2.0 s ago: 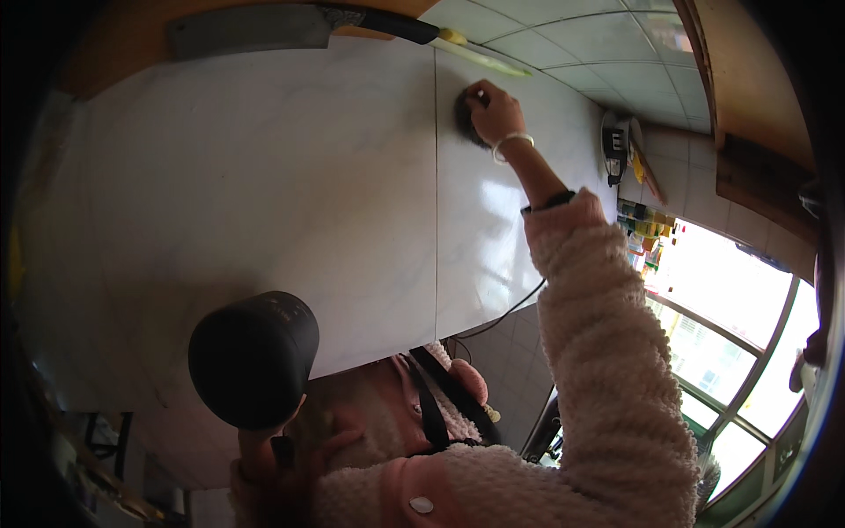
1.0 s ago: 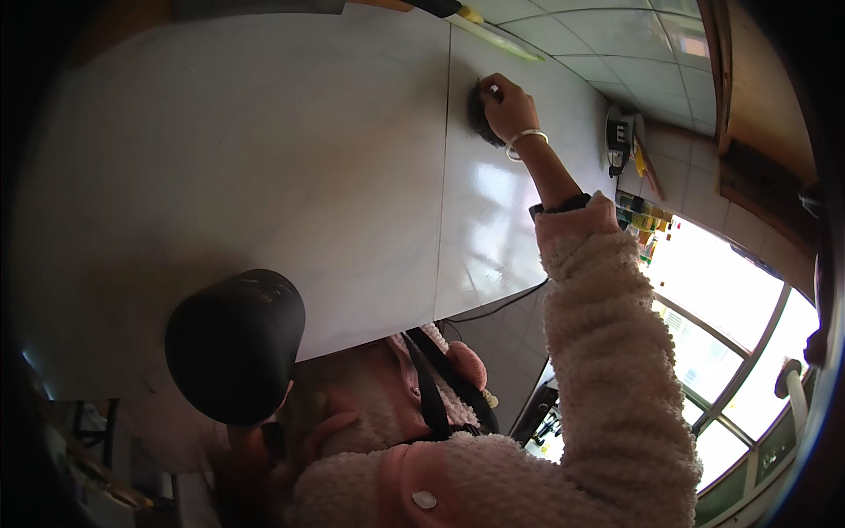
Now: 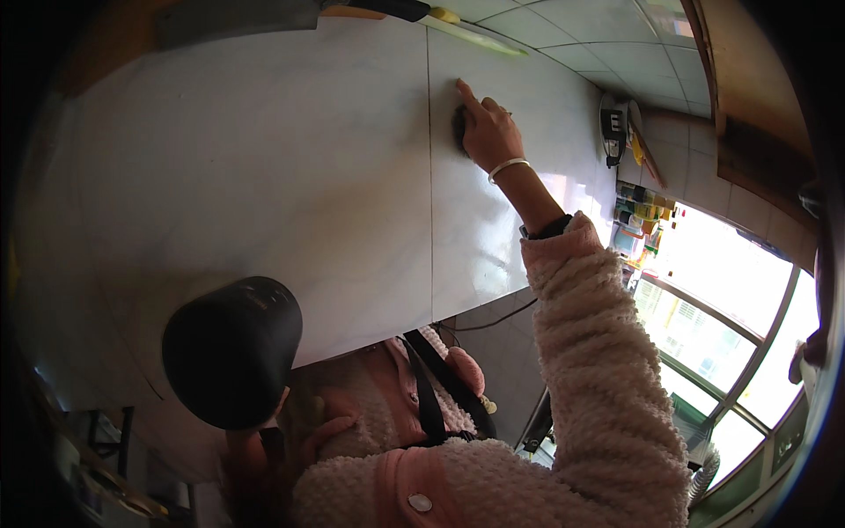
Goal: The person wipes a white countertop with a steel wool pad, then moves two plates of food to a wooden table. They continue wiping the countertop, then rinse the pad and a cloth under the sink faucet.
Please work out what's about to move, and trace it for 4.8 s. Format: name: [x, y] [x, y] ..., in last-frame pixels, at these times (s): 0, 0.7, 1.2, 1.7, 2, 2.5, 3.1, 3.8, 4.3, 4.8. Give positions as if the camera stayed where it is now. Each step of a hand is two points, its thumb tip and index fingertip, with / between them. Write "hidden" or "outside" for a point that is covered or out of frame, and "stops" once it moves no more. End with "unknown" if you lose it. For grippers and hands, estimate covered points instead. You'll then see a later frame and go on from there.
steel wool pad: [467, 131] [386, 141] [556, 234] [596, 240] [527, 197] [589, 169] [549, 156] [551, 202] [555, 168] [549, 182]
black cylindrical container: [232, 351] [234, 338] [310, 311] [349, 296] [404, 278] [389, 288] [402, 305] [399, 322] [397, 317] [379, 325]
left hand: [280, 383]/[257, 359] [279, 377]/[255, 351] [335, 361]/[318, 327] [368, 347]/[336, 304] [418, 333]/[393, 287] [412, 333]/[376, 295] [432, 349]/[386, 315] [424, 361]/[398, 330] [427, 361]/[396, 328] [409, 364]/[380, 330]
right hand: [470, 114]/[460, 85] [387, 147]/[395, 117] [544, 237]/[556, 225] [590, 236]/[596, 231] [524, 218]/[534, 195] [581, 176]/[592, 171] [545, 173]/[556, 155] [547, 207]/[555, 187] [548, 177]/[555, 160] [547, 191]/[550, 178]

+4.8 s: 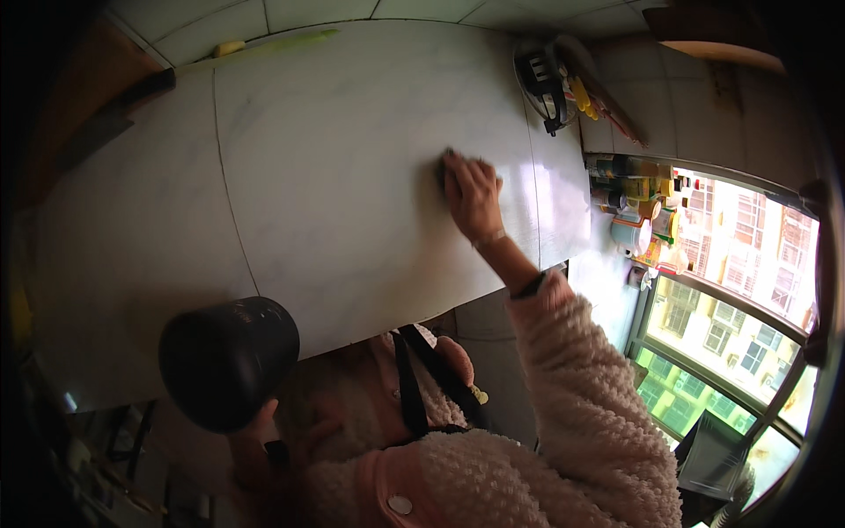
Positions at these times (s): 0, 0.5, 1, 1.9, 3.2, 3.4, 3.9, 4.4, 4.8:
steel wool pad: [454, 174] [479, 204] [493, 160] [516, 148] [504, 114] [460, 89] [456, 42] [517, 156] [481, 166]
black cylindrical container: [228, 362] [229, 357] [234, 344] hidden hidden hidden hidden [254, 370] [193, 388]
left hand: [271, 401]/[222, 366] [268, 397]/[225, 362] [269, 387]/[226, 348] unknown
right hand: [455, 186]/[452, 169] [472, 187]/[469, 167] [484, 174]/[487, 160] [514, 144]/[515, 132] [499, 116]/[506, 107] [461, 93]/[467, 86] [451, 38]/[465, 37] [507, 153]/[513, 140] [466, 164]/[482, 149]

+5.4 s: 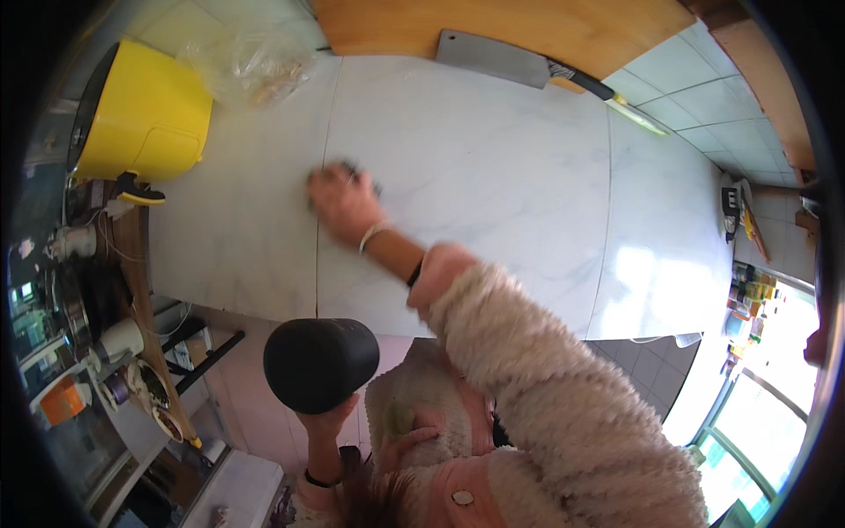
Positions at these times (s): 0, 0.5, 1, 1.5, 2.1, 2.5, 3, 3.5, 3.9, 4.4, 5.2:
steel wool pad: [339, 182] [603, 297] [542, 434] [518, 468] [480, 507] outside outside stops
black cylindrical container: [319, 363] [419, 159] [588, 211] [609, 259] hidden hidden hidden hidden hidden hidden hidden
left hand: [349, 391]/[311, 365] [430, 196]/[389, 139] [594, 236]/[576, 172] [622, 281]/[602, 227] [591, 377]/[586, 357] [631, 440]/[630, 433] [577, 516]/[579, 512] outside outside outside outside
right hand: [327, 204]/[322, 187] [612, 308]/[625, 301] [570, 442]/[571, 439] [540, 491]/[542, 484] outside/[490, 526] outside outside outside outside outside outside

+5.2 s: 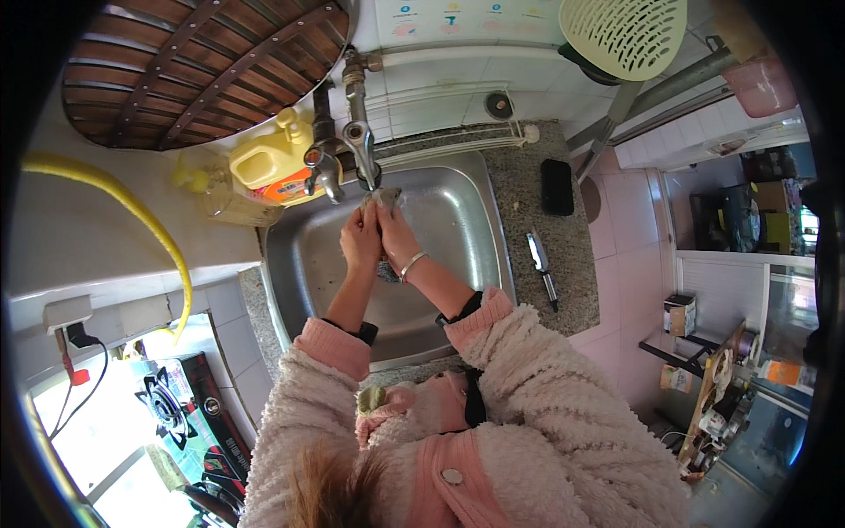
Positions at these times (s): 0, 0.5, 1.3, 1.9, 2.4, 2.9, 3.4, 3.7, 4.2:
beige dishcloth: [384, 205] [399, 220] [386, 232] [403, 216] [382, 233] [396, 242] [414, 244] [408, 225] [391, 227]
left hand: [372, 205]/[373, 210] [382, 204]/[372, 214] [368, 208]/[384, 207] [372, 208]/[377, 205] [362, 219]/[375, 215] [384, 215]/[402, 223] [400, 207]/[412, 224] [417, 228]/[403, 218] [377, 205]/[390, 205]
right hand: [382, 200]/[372, 204] [422, 201]/[418, 208] [384, 214]/[392, 217] [439, 203]/[432, 203] [395, 214]/[404, 218] [397, 213]/[405, 230] [413, 209]/[415, 224] [425, 194]/[411, 204] [413, 213]/[404, 210]

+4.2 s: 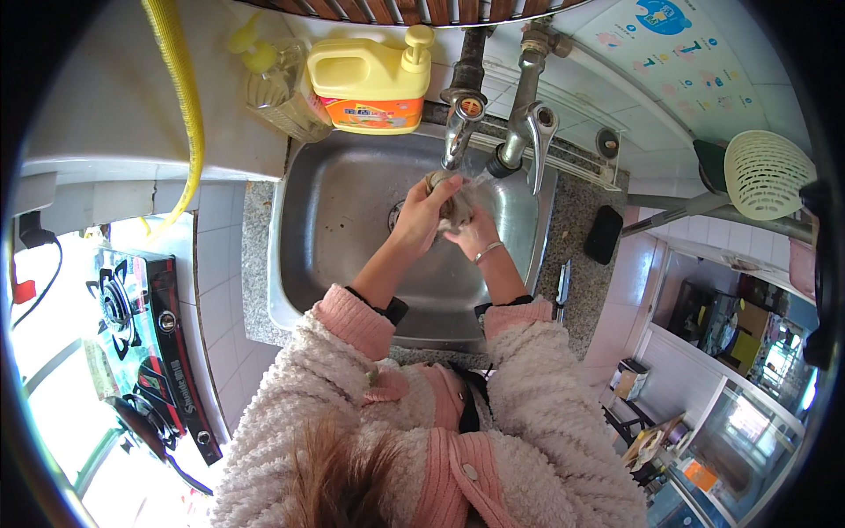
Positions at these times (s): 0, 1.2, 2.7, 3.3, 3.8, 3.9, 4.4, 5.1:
beige dishcloth: [450, 203] [459, 216] [450, 202] [473, 175] [441, 217] [442, 226] [413, 206] [387, 129]
left hand: [453, 177]/[463, 182] [450, 169]/[466, 183] [457, 206]/[449, 191] [411, 155]/[407, 150] [447, 203]/[464, 207] [456, 215]/[470, 209] [428, 197]/[443, 172] [387, 93]/[421, 85]
right hand: [467, 195]/[456, 187] [471, 170]/[468, 187] [464, 208]/[477, 185] [540, 174]/[540, 161] [452, 231]/[438, 203] [457, 247]/[441, 216] [513, 217]/[515, 158] [452, 62]/[430, 38]

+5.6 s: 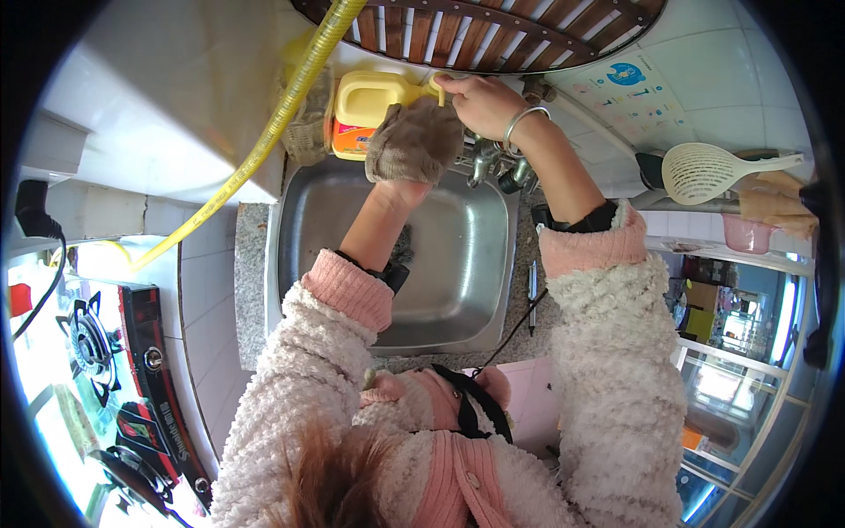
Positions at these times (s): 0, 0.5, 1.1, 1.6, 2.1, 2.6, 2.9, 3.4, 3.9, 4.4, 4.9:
beige dishcloth: [415, 143] [399, 213] [421, 254] [426, 252] [408, 257] [401, 263] [394, 263] [407, 268] [413, 264] [416, 266] [403, 253]
left hand: [412, 103]/[430, 112] [408, 197]/[394, 200] [400, 264]/[391, 246] [415, 215]/[424, 231] [407, 231]/[408, 233] [380, 267]/[366, 243] [362, 278]/[358, 254] [396, 274]/[395, 253] [404, 230]/[424, 240] [407, 253]/[420, 253] [426, 252]/[412, 252]
right hand: [454, 93]/[432, 76] [523, 258]/[505, 252] [441, 238]/[437, 246] [436, 214]/[422, 233] [420, 252]/[418, 259] [416, 258]/[415, 262] [420, 244]/[419, 257] [425, 244]/[416, 245] [406, 263]/[414, 267] [422, 233]/[422, 248] [425, 242]/[423, 236]

